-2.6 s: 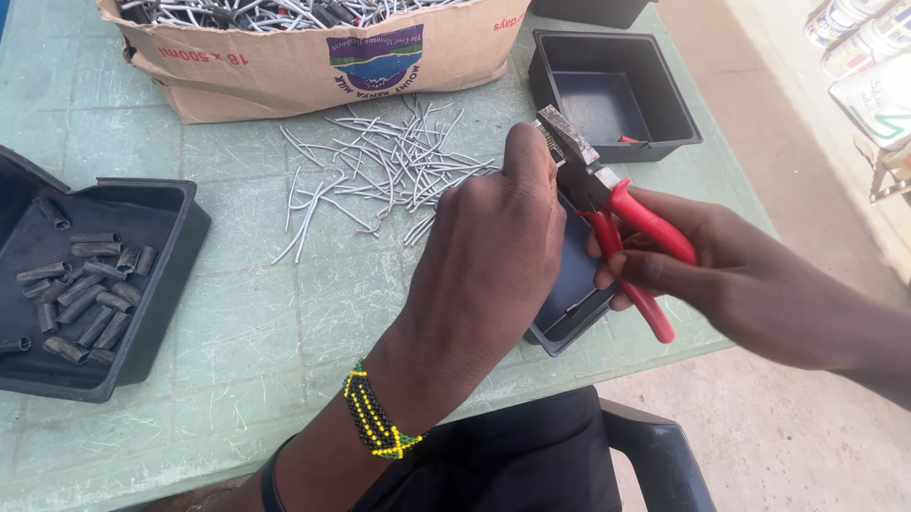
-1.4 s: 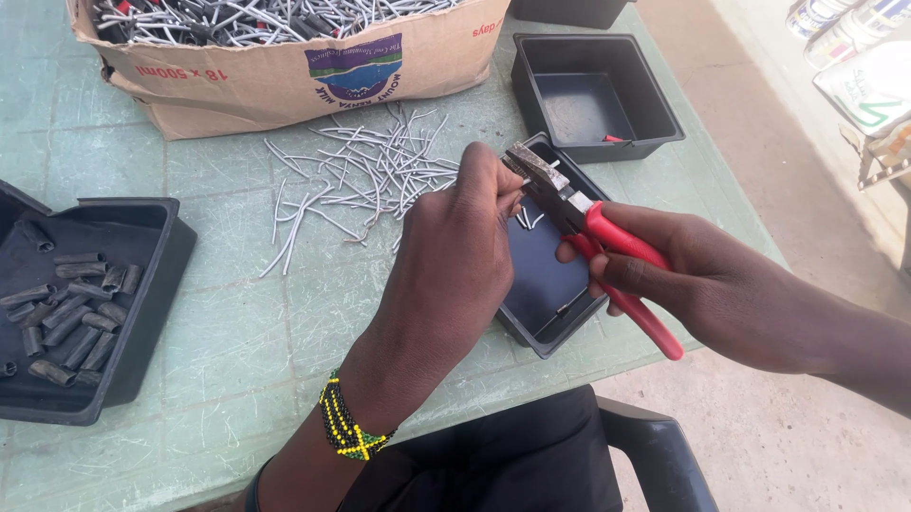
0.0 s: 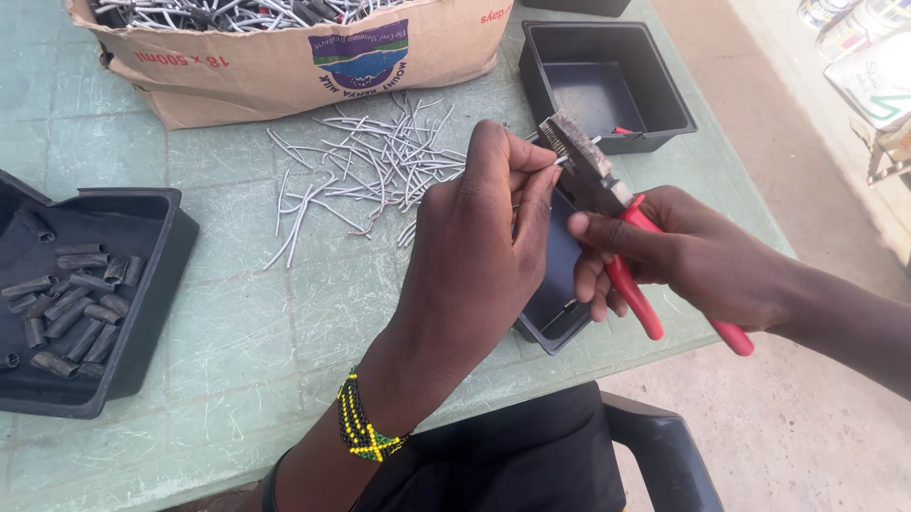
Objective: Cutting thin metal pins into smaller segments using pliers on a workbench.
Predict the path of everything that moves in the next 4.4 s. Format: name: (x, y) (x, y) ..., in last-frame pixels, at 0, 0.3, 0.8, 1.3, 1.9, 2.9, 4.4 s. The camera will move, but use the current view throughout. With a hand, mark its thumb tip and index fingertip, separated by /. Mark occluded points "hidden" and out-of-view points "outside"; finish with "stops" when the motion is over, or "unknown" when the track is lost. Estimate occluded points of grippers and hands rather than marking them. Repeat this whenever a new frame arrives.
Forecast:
red-handled pliers: (612, 206) (629, 192) (642, 135) (674, 126) (662, 75) (668, 82) (643, 102)
thin grey metal pin: (562, 159) (570, 136) (599, 42) (661, 6) outside hidden outside
left hand: (550, 172)/(536, 167) (623, 252)/(539, 171) (746, 300)/(598, 180) (698, 261)/(574, 169) (649, 224)/(572, 155) (568, 181)/(530, 97) (570, 189)/(533, 184)
right hand: (570, 222)/(594, 309) (586, 200)/(615, 288) (587, 132)/(616, 206) (588, 90)/(625, 184) (586, 41)/(558, 137) (605, 15)/(617, 113) (560, 32)/(594, 141)

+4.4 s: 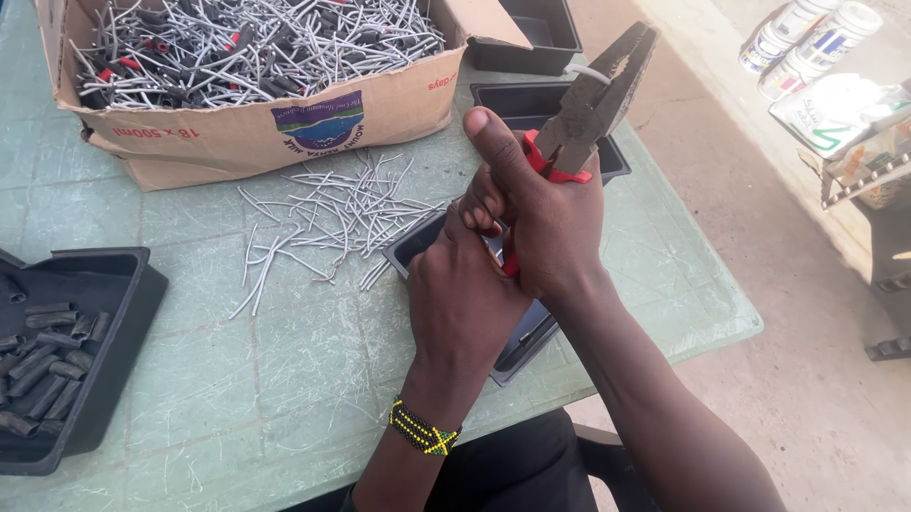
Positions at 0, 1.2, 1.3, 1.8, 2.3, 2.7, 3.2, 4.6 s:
red-handled pliers: (558, 159) (545, 227) (558, 238) (599, 221) (567, 236) (557, 246) (575, 249) (601, 212)
thin grey metal pin: (587, 73) (492, 180) (504, 196) (529, 180) (505, 200) (500, 219) (516, 230) (535, 251)
left hand: (514, 232)/(481, 229) (483, 193)/(480, 212) (492, 207)/(488, 225) (546, 265)/(511, 266) (618, 315)/(621, 283) (581, 319)/(596, 289) (523, 251)/(489, 231) (528, 221)/(538, 224)
right hand: (468, 112)/(508, 195) (497, 241)/(517, 278) (513, 253)/(544, 296) (550, 231)/(560, 295) (544, 266)/(599, 282) (553, 260)/(616, 284) (580, 262)/(607, 309) (576, 224)/(584, 259)

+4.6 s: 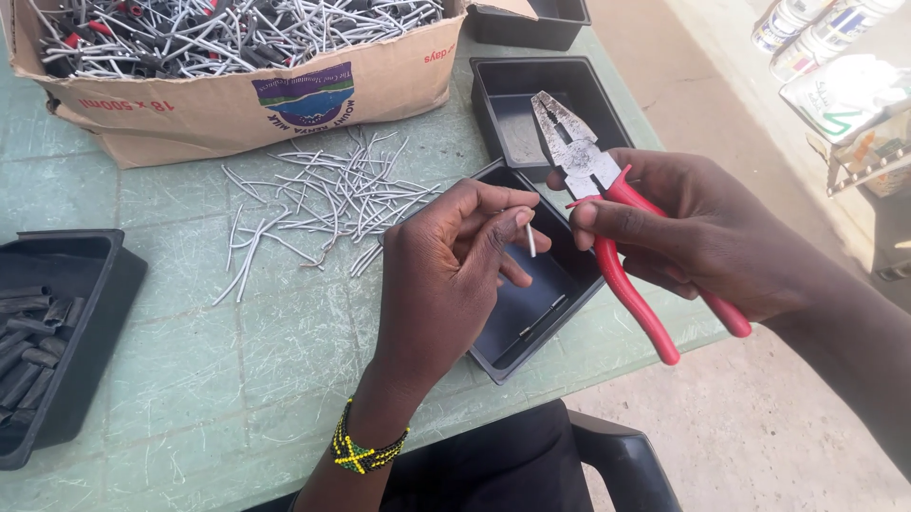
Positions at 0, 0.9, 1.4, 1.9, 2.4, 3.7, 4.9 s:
red-handled pliers: (602, 199) (568, 198) (578, 210) (589, 190) (581, 176) (637, 253) (361, 395)
thin grey metal pin: (531, 239) (523, 212) (525, 238) (506, 230) (497, 288) stops
thin grey metal pin: (243, 276) (243, 276) (243, 276) (243, 276) (243, 276) (230, 221) (305, 307)
left hand: (523, 209)/(534, 212) (510, 222)/(506, 224) (506, 224)/(517, 227) (494, 209)/(491, 257) (439, 224)/(449, 205) (228, 238)/(220, 228) (281, 334)/(273, 322)
right hand: (575, 212)/(582, 249) (527, 240)/(528, 216) (548, 256)/(536, 221) (549, 234)/(553, 198) (542, 209)/(542, 185) (660, 233)/(607, 241) (370, 458)/(364, 343)

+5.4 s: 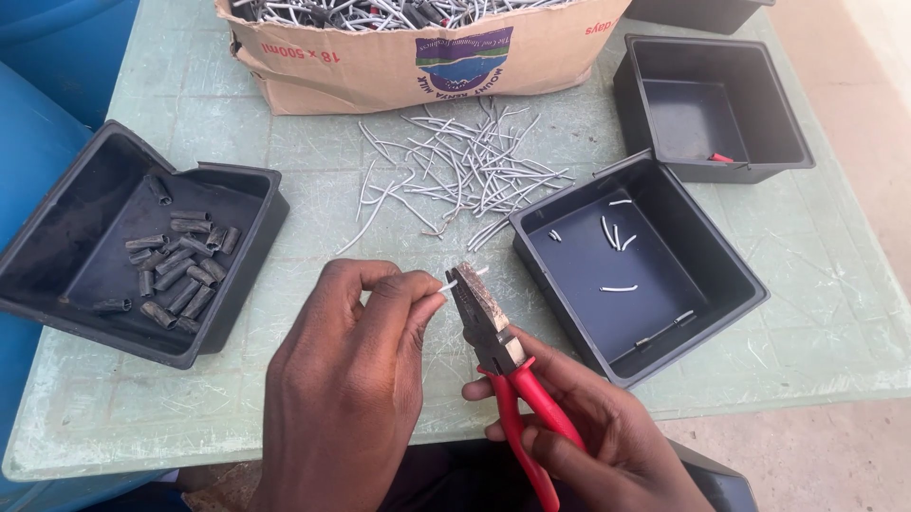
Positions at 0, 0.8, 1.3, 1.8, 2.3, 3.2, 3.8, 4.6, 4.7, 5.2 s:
red-handled pliers: (507, 370) (522, 364) (503, 346) (504, 336) (509, 255) (810, 176) (738, 199) (702, 184) (700, 186) (683, 245)
thin grey metal pin: (455, 283) (479, 302) (474, 274) (485, 272) (478, 178) (817, 61) (722, 101) (671, 99) (669, 103) (604, 205)
left hand: (428, 289)/(431, 285) (481, 308)/(449, 327) (466, 268)/(463, 293) (470, 270)/(464, 281) (563, 396)/(438, 255) (844, 391)/(713, 234) (780, 405)/(664, 240) (766, 382)/(663, 228) (770, 382)/(664, 228) (660, 218)/(555, 91)
right hand: (522, 432)/(491, 332) (496, 400)/(465, 393) (469, 375)/(474, 401) (463, 354)/(477, 393) (464, 267)/(436, 280) (782, 149)/(695, 248) (695, 182)/(692, 260) (657, 175)/(680, 253) (651, 177)/(679, 252) (652, 254)/(644, 309)

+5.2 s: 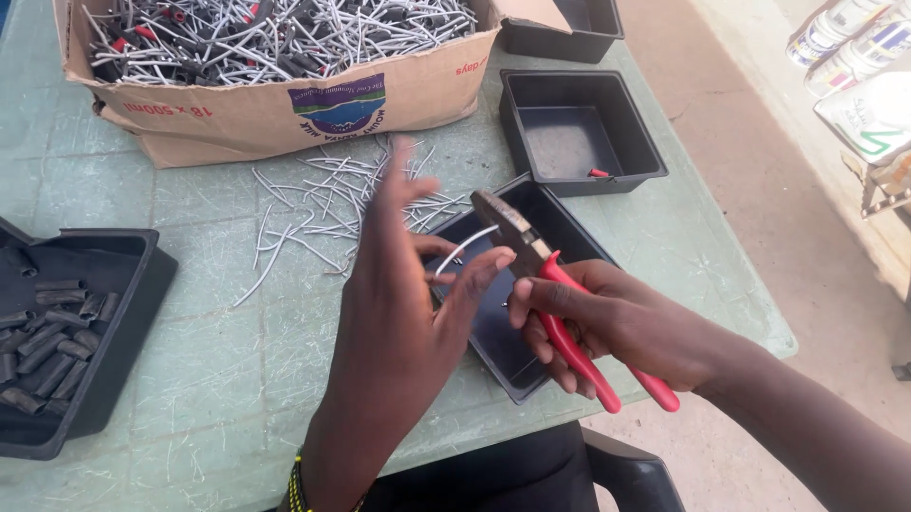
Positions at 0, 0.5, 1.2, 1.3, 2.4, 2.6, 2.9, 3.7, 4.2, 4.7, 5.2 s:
red-handled pliers: (545, 270) (544, 274) (549, 283) (545, 288) (543, 260) (530, 269) (544, 250) (548, 303) (554, 331) (497, 222) (495, 225)
thin grey metal pin: (464, 245) (469, 232) (411, 195) (412, 194) (534, 367) (522, 375) (460, 252) stops
left hand: (503, 255)/(400, 147) (461, 236)/(463, 258) (447, 211)/(455, 203) (464, 200)/(463, 194) (591, 357)/(549, 397) (567, 370)/(539, 396) (553, 337)/(511, 394) (476, 214)/(498, 201) (445, 226)/(427, 245) (407, 198)/(425, 139) (409, 167)/(396, 177)
right hand: (521, 281)/(521, 332) (533, 275)/(502, 332) (551, 277)/(498, 334) (551, 279)/(497, 339) (534, 239)/(494, 304) (523, 255)/(574, 328) (546, 239)/(612, 292) (561, 312)/(508, 371) (563, 351)/(540, 396) (516, 268)/(447, 231) (515, 243)/(464, 234)

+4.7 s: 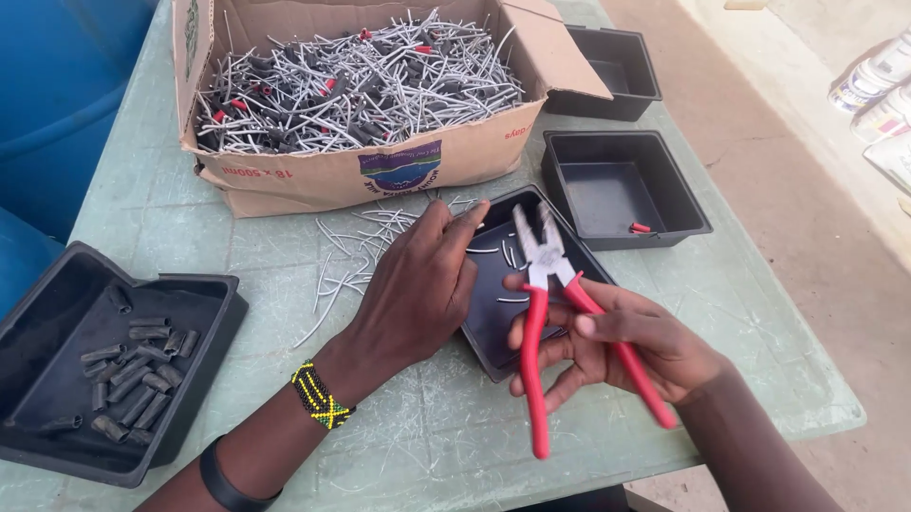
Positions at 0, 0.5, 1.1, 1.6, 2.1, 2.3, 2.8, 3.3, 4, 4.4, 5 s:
red-handled pliers: (554, 282) (552, 284) (536, 283) (537, 270) (545, 269) (546, 269) (538, 284) (544, 263) (568, 252) (564, 278) (579, 159)
thin grey metal pin: hidden (487, 224) (495, 225) (475, 204) (500, 223) (507, 235) (499, 239) (509, 205) (519, 207) hidden hidden
left hand: (465, 254)/(484, 200) (471, 227)/(458, 235) (477, 237)/(457, 250) (458, 225)/(441, 240) (496, 252)/(475, 257) (504, 256)/(475, 276) (500, 253)/(470, 257) (499, 218)/(476, 230) (586, 320)/(546, 276) (572, 275)/(615, 206) (584, 218)/(570, 163)
right hand: (575, 328)/(503, 287) (573, 303)/(521, 291) (540, 295)/(509, 305) (550, 273)/(507, 226) (567, 276)/(540, 195) (568, 272)/(541, 193) (566, 284)/(530, 217) (555, 271)/(488, 278) (569, 284)/(567, 328) (622, 237)/(537, 329) (585, 81)/(565, 41)

